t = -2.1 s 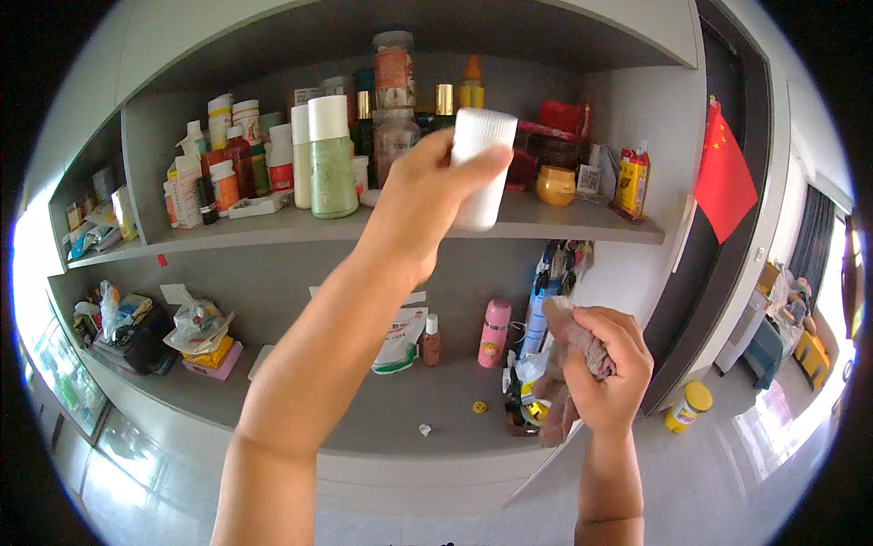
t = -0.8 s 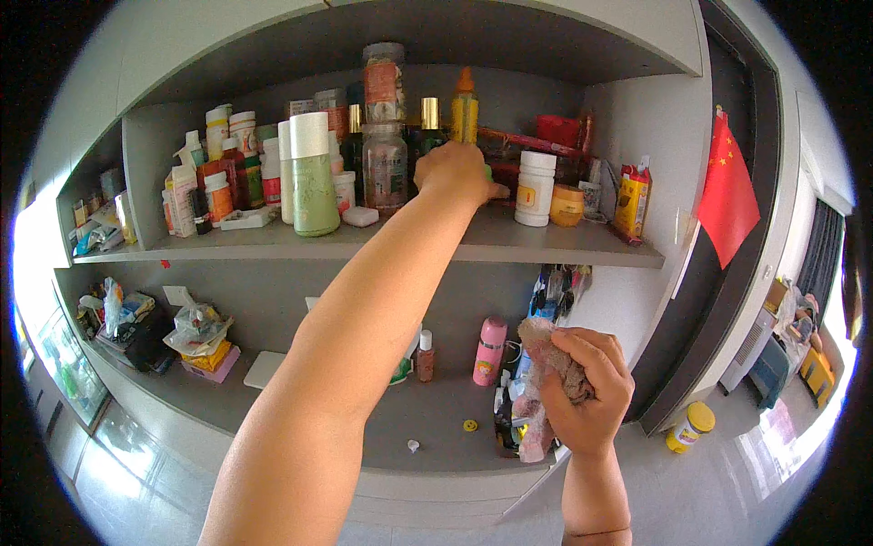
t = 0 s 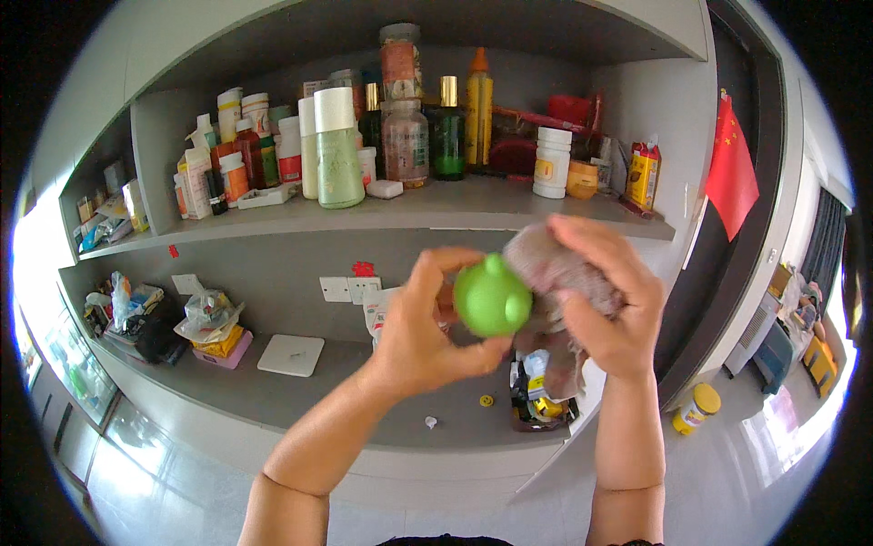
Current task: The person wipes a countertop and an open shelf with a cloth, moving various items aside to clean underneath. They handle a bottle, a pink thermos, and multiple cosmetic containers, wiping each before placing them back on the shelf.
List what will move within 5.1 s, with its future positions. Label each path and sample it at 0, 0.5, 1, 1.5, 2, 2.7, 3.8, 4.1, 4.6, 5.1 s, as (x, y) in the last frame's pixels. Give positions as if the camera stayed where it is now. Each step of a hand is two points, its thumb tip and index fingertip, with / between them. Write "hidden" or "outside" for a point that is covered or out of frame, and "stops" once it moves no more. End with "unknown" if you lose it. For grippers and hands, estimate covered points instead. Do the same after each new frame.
pinkish-gray cleaning cloth: (557, 287) (475, 387) (504, 370) (516, 361) (588, 342) (564, 341) (501, 290) (500, 350) (493, 325) (449, 326)
green frog-shaped cream jar: (492, 298) (432, 360) (429, 343) (443, 294) (516, 163) (508, 167) stops
green lotion bottle with white cap: (338, 149) (338, 149) (338, 149) (338, 149) (338, 149) (338, 149) (444, 298) (422, 307) (427, 359) (412, 350)
left hand: (498, 331)/(471, 252) (422, 371)/(452, 315) (386, 320)/(443, 327) (427, 290)/(454, 256) (533, 157)/(508, 146) (501, 152)/(467, 140) (462, 331)/(435, 281) (441, 347)/(416, 297) (432, 396)/(414, 336) (423, 384)/(416, 337)
right hand: (568, 299)/(556, 251) (491, 370)/(455, 340) (493, 361)/(467, 324) (529, 324)/(514, 283) (601, 332)/(604, 293) (578, 331)/(576, 292) (513, 286)/(483, 232) (502, 336)/(461, 299) (496, 343)/(463, 298) (468, 337)/(437, 294)

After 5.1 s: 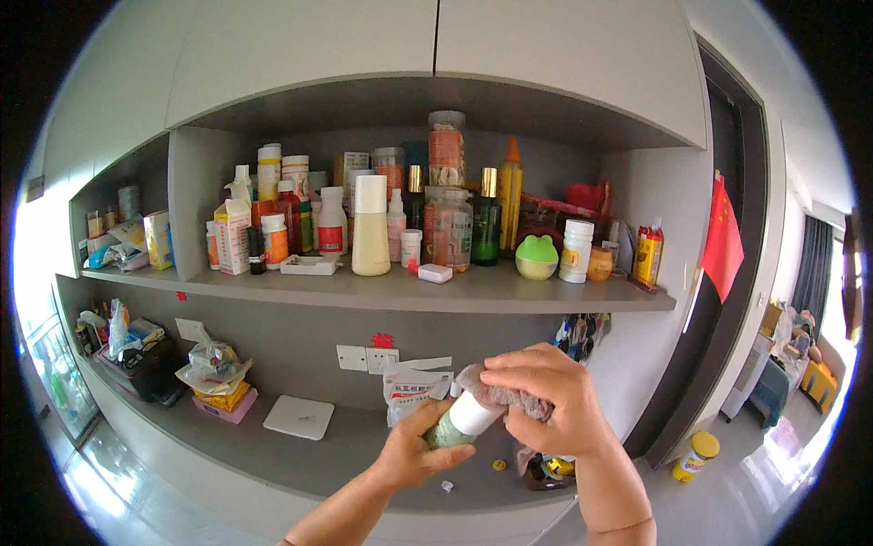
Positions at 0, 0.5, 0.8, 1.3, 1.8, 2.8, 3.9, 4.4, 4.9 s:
pinkish-gray cleaning cloth: (507, 397) (512, 428) (557, 413) (578, 429) (566, 383) (541, 274) (497, 262) (497, 251) (507, 255)
green lotion bottle with white cap: (461, 419) (441, 395) (476, 240) (524, 233) (520, 210) stops
clear jar with silver lid: (447, 231) (447, 231) (447, 231) (447, 231) (447, 231) (464, 232) (440, 221) (446, 208) (443, 203)
left hand: (469, 448)/(458, 408) (440, 405)/(453, 378) (482, 256)/(470, 239) (533, 246)/(496, 234) (477, 208)/(432, 191) (467, 268)/(446, 205) (453, 255)/(441, 198) (463, 224)/(449, 193) (441, 202)/(446, 189)
right hand: (522, 406)/(500, 372) (519, 415)/(502, 386) (570, 408)/(566, 377) (592, 421)/(591, 392) (581, 375)/(577, 345) (533, 229)/(516, 186) (501, 218)/(484, 179) (502, 228)/(484, 183) (502, 254)/(489, 211)

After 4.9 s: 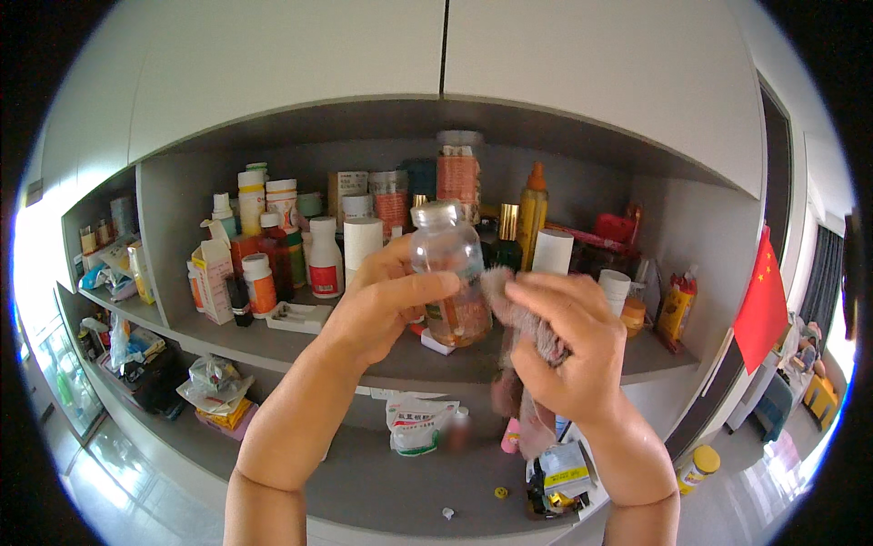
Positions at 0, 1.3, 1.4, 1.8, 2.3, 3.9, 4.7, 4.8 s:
pinkish-gray cleaning cloth: (527, 348) (598, 378) (596, 373) (564, 366) (435, 328) (584, 353) (569, 359) (570, 359)
clear jar with silver lid: (450, 274) (498, 292) (504, 288) stops
cream lotion bottle with white cap: (362, 251) (362, 251) (362, 251) (365, 277) (381, 279) stops
left hand: (447, 273)/(455, 242) (524, 301)/(470, 259) (516, 294)/(459, 242) (389, 266)/(336, 235) (400, 304)/(384, 248) (464, 355)/(470, 335) (448, 322)/(461, 309) (445, 318)/(458, 305)
right hand: (520, 340)/(509, 292) (620, 358)/(621, 317) (617, 357)/(617, 316) (577, 357)/(576, 316) (444, 299)/(419, 249) (605, 364)/(594, 347) (587, 366)/(579, 350) (587, 364)/(580, 348)

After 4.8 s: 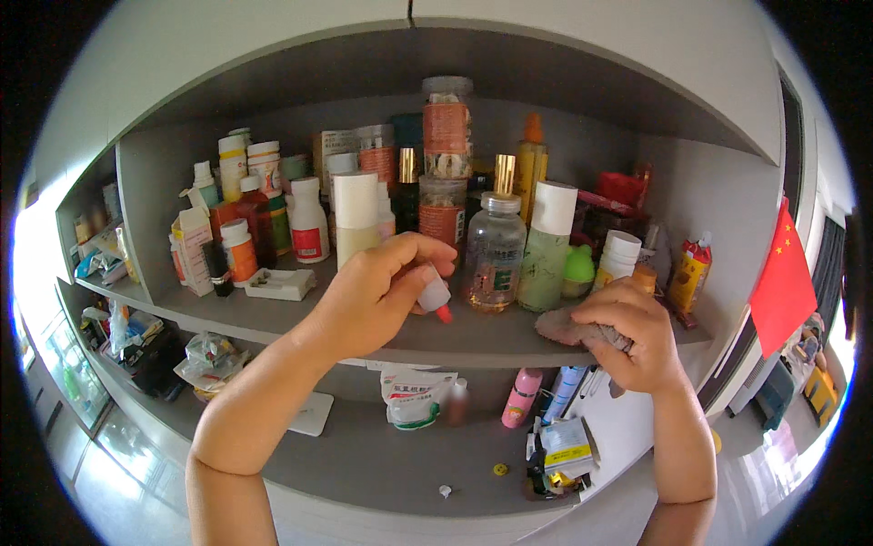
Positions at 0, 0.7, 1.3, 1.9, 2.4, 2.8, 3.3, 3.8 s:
pinkish-gray cleaning cloth: (573, 329) (501, 385) (450, 286) (401, 335) (554, 512) (556, 523) (543, 518) (534, 523)
small pink bottle with red cap: (434, 295) (352, 287) (355, 276) (318, 314) (521, 471) (535, 473) stops
left hand: (431, 279)/(446, 265) (342, 298)/(348, 264) (343, 288)/(346, 250) (308, 338)/(283, 296) (515, 476)/(512, 461) (533, 476)/(531, 466) (526, 484)/(526, 469) (530, 480)/(531, 473)
right hand: (592, 336)/(584, 317) (452, 282)/(444, 267) (451, 291)/(446, 276) (432, 347)/(408, 336) (543, 488)/(549, 468) (565, 497)/(563, 496) (548, 490)/(553, 480) (532, 496)/(546, 476)

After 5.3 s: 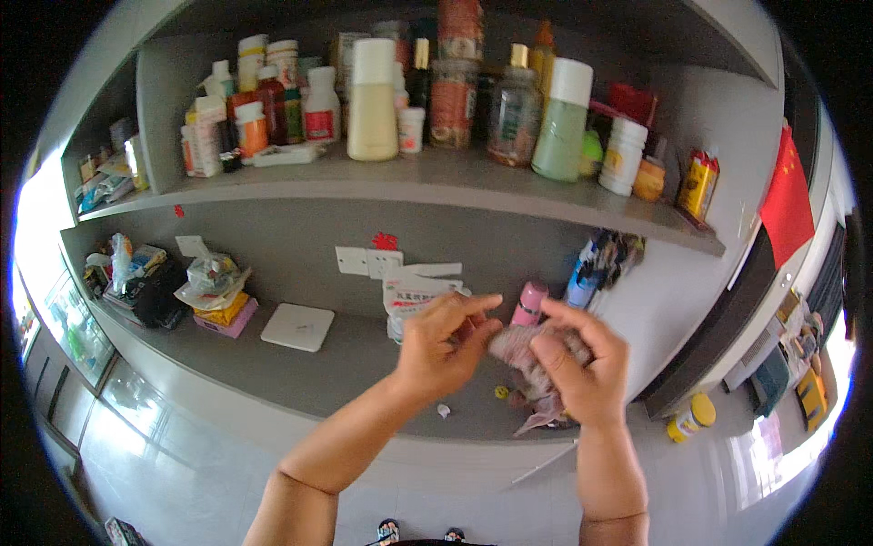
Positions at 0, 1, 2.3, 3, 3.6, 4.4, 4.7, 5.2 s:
pinkish-gray cleaning cloth: (536, 363) (531, 230) (539, 232) (526, 208) (542, 219) (555, 232) (524, 184) (467, 157)
small white bottle with red label: (411, 130) (411, 130) hidden (389, 90) (376, 116) (371, 116) stops
left hand: (492, 325)/(496, 300) (382, 169)/(373, 154) (415, 145)/(429, 121) (398, 97)/(391, 66) (387, 129)/(385, 89) (380, 128)/(379, 91) (381, 127)/(379, 89) (373, 123)/(370, 91)
right hand: (535, 343)/(547, 306) (487, 176)/(495, 177) (478, 170)/(480, 166) (481, 137)/(490, 134) (468, 162)/(471, 160) (493, 154)/(494, 150) (482, 142)/(483, 132) (453, 162)/(439, 146)

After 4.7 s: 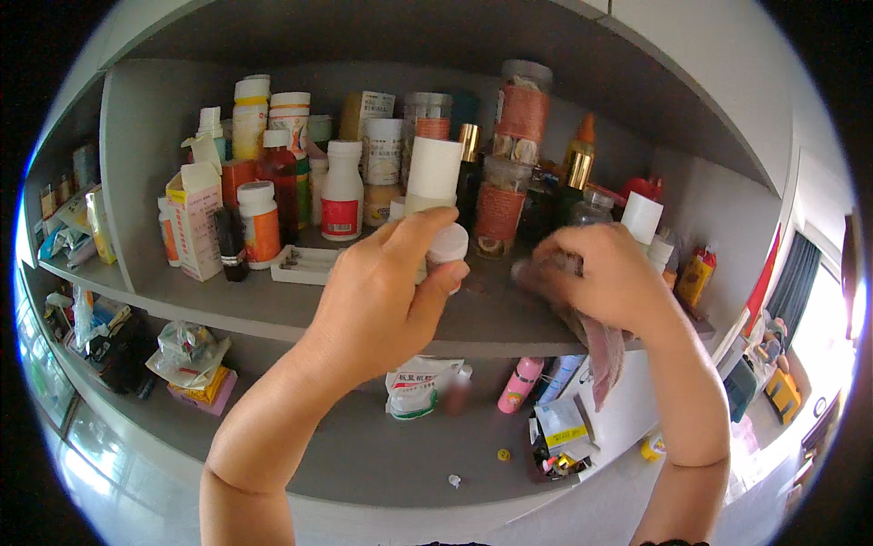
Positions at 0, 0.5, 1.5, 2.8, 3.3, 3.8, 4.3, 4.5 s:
pinkish-gray cleaning cloth: (584, 321) (540, 299) (542, 304) (614, 310) (596, 310) (653, 341) (623, 357) (620, 341)
cream lotion bottle with white cap: (431, 187) (431, 187) (431, 187) hidden (435, 208) (554, 253) (523, 249) (487, 220)
small white bottle with red label: (447, 254) (438, 250) (430, 248) (550, 265) stops
left hand: (455, 266)/(451, 214) (443, 258)/(435, 209) (434, 255)/(427, 207) (503, 179)/(490, 151) (472, 215)/(424, 176) (551, 298)/(556, 207) (546, 310)/(519, 217) (532, 236)/(496, 185)
right hand: (545, 276)/(539, 257) (524, 303)/(509, 283) (495, 284)/(483, 270) (614, 270)/(611, 244) (587, 257)/(585, 229) (654, 250)/(654, 219) (645, 305)/(650, 275) (653, 292)/(661, 262)

